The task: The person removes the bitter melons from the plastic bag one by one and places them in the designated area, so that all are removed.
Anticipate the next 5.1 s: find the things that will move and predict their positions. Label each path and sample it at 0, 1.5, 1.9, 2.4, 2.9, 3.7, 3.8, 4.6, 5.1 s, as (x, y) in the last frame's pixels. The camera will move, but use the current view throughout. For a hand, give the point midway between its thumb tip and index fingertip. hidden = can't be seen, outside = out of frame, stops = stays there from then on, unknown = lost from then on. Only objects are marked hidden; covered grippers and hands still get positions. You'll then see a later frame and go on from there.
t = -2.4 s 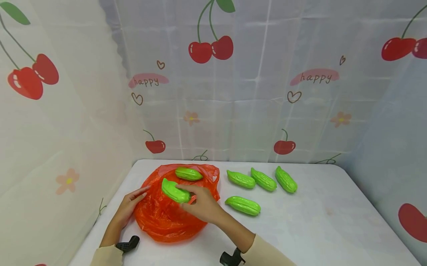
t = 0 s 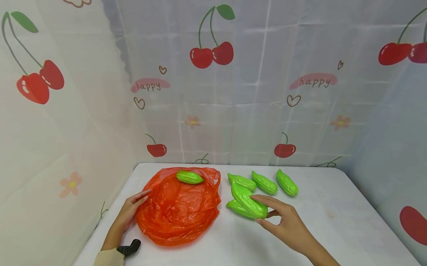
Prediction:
green bitter melon: (249, 203) (278, 205) (278, 206) (277, 207) (276, 208) (275, 209) stops
right hand: (255, 210) (283, 210) (282, 211) (280, 211) (280, 212) (279, 213) (279, 213) (279, 210) (262, 198)

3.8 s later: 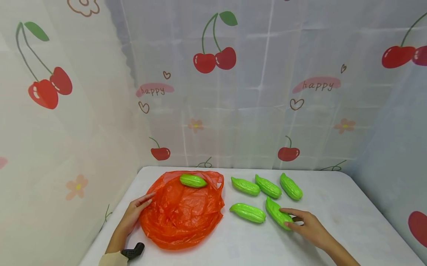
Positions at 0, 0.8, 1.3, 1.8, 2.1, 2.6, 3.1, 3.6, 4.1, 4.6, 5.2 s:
right hand: (283, 218) (283, 215) (266, 202) (240, 190) (225, 186) (208, 182) (200, 179) (197, 178) (198, 180) stops

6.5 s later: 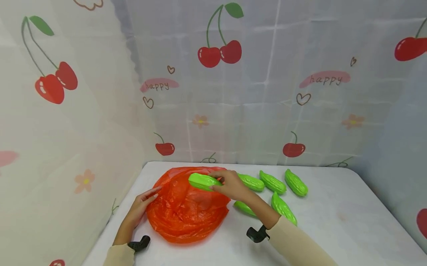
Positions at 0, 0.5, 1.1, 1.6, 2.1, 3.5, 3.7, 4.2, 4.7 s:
green bitter melon: (205, 182) (218, 183) (240, 182) (255, 186) (273, 187) (301, 200) (302, 202) (302, 205) (303, 208)
right hand: (211, 182) (224, 184) (246, 184) (263, 189) (279, 189) (308, 203) (309, 205) (309, 208) (310, 210)

